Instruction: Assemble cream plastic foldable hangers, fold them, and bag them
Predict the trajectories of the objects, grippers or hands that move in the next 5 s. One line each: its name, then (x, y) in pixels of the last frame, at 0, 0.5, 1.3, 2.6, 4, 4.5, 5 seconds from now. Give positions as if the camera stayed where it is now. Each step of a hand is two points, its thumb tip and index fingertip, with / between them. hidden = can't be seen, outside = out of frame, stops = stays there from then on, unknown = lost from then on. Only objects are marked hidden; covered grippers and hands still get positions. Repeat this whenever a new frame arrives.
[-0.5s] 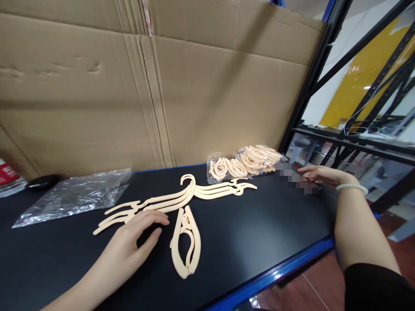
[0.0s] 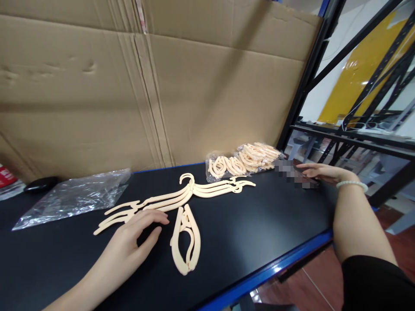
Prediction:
cream plastic foldable hanger: (193, 194) (193, 194) (193, 194) (190, 189) (182, 188) (182, 191) (187, 230)
left hand: (161, 227)/(166, 224) (161, 228)/(166, 226) (153, 232)/(166, 232) (150, 224)/(148, 195) (143, 211)/(146, 204) (136, 210)/(121, 195) (155, 222)/(153, 224)

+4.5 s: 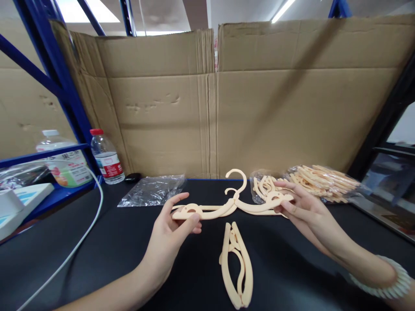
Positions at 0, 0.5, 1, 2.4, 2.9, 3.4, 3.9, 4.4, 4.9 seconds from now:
cream plastic foldable hanger: (237, 264) (237, 264) (237, 264) (231, 254) (230, 251) stops
cream plastic foldable hanger: (235, 203) (242, 248) (234, 249) (263, 257) (260, 254) (257, 250) stops
cream plastic foldable hanger: (234, 204) (234, 204) (234, 204) (234, 204) (234, 204) (234, 204) (234, 204) (235, 202) (246, 178)
left hand: (202, 211)/(187, 194) (218, 228)/(213, 230) (225, 244)/(229, 232) (233, 300)/(242, 269) (231, 290)/(240, 265) (217, 249)/(226, 240) (210, 239)/(218, 235) (210, 236)/(217, 234) (208, 226)/(209, 220)
right hand: (281, 198)/(274, 183) (271, 210)/(276, 212) (260, 276)/(234, 250) (268, 261)/(254, 244) (271, 298)/(243, 246) (276, 214)/(269, 207) (273, 213)/(272, 215) (272, 210)/(273, 213) (280, 196)/(283, 198)

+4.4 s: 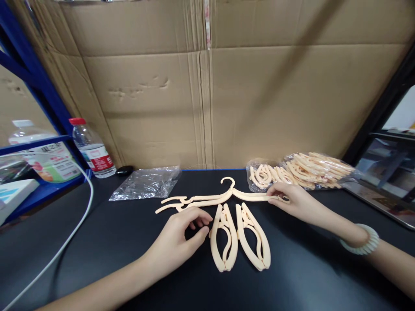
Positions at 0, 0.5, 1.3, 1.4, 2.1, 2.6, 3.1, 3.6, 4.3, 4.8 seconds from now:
cream plastic foldable hanger: (231, 192) (241, 167) (227, 183) (227, 183) (227, 182) (226, 181) (228, 182) (231, 239) (232, 244) (233, 256)
left hand: (206, 226)/(213, 224) (203, 217)/(204, 210) (201, 208)/(204, 199) (200, 206)/(202, 197) (201, 206)/(203, 200) (201, 205)/(203, 199) (200, 206)/(200, 198) (209, 215)/(207, 204) (220, 234)/(223, 212) (225, 238)/(226, 217)
right hand: (268, 198)/(269, 200) (276, 184)/(279, 186) (272, 195)/(268, 194) (273, 192)/(265, 189) (282, 187)/(270, 184) (272, 191)/(269, 168) (273, 189)/(266, 180) (265, 206)/(267, 198) (263, 286)/(235, 239) (264, 275)/(239, 256)

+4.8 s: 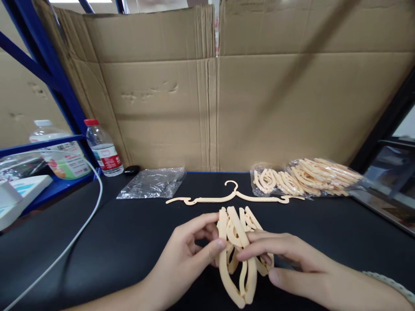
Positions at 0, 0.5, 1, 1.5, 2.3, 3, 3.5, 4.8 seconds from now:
cream plastic foldable hanger: (224, 248) (224, 248) (217, 231) (213, 227) (212, 232) stops
cream plastic foldable hanger: (257, 242) (257, 242) (248, 244) (241, 234) stops
cream plastic foldable hanger: (237, 257) (283, 223) (273, 234) (264, 229) stops
cream plastic foldable hanger: (235, 193) (235, 193) (235, 193) (235, 193) (235, 193) (237, 191) (250, 169) (239, 175)
left hand: (230, 240)/(231, 219) (224, 252)/(238, 223) (230, 307)/(256, 268) outside/(251, 254) (204, 212)/(207, 208) (205, 212)/(209, 214) (203, 200)/(203, 198) (206, 200)/(205, 182)
right hand: (269, 278)/(243, 257) (278, 204)/(282, 221) (271, 239)/(261, 231) (269, 239)/(257, 226) (279, 200)/(270, 197) (273, 200)/(272, 203) (286, 185)/(284, 186) (277, 193)/(270, 191)

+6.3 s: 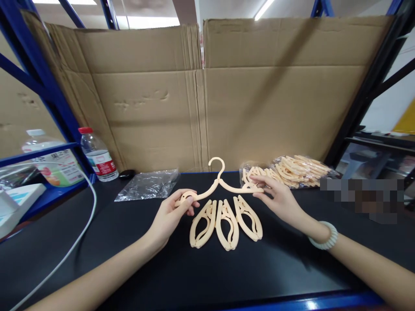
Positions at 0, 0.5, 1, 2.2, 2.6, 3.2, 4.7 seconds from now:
cream plastic foldable hanger: (219, 180) (220, 210) (218, 227) (220, 237) (267, 202) (268, 214) (234, 187)
left hand: (196, 196)/(197, 195) (199, 200)/(194, 190) (210, 214)/(206, 209) (219, 226)/(215, 222) (215, 236)/(225, 225) (219, 265)/(233, 232) (188, 184)/(186, 171)
right hand: (255, 192)/(249, 179) (252, 194)/(248, 185) (239, 240)/(224, 232) (240, 257)/(222, 252) (261, 194)/(268, 206) (266, 210)/(272, 215) (216, 200)/(216, 186)

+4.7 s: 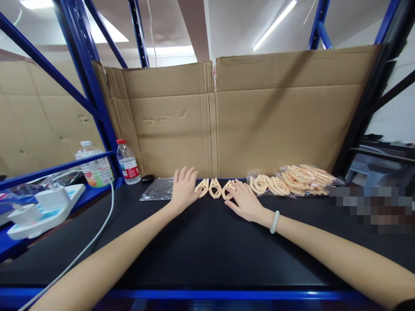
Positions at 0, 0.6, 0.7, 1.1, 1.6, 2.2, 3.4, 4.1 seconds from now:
empty clear plastic bag: (161, 189) (216, 186) (233, 196) (238, 218) (237, 225) (238, 226) (242, 239) (238, 236)
left hand: (202, 187)/(200, 175) (207, 198)/(215, 200) (220, 216)/(225, 219) (239, 263)/(246, 249) (230, 212)/(240, 213) (240, 242)/(253, 226) (237, 266)/(254, 240) (230, 255)/(250, 240)
right hand: (226, 202)/(226, 190) (257, 180)/(250, 181) (262, 173)/(255, 174) (248, 202)/(239, 197) (258, 249)/(249, 225) (256, 249)/(264, 259) (292, 273)/(276, 262) (254, 190)/(244, 189)

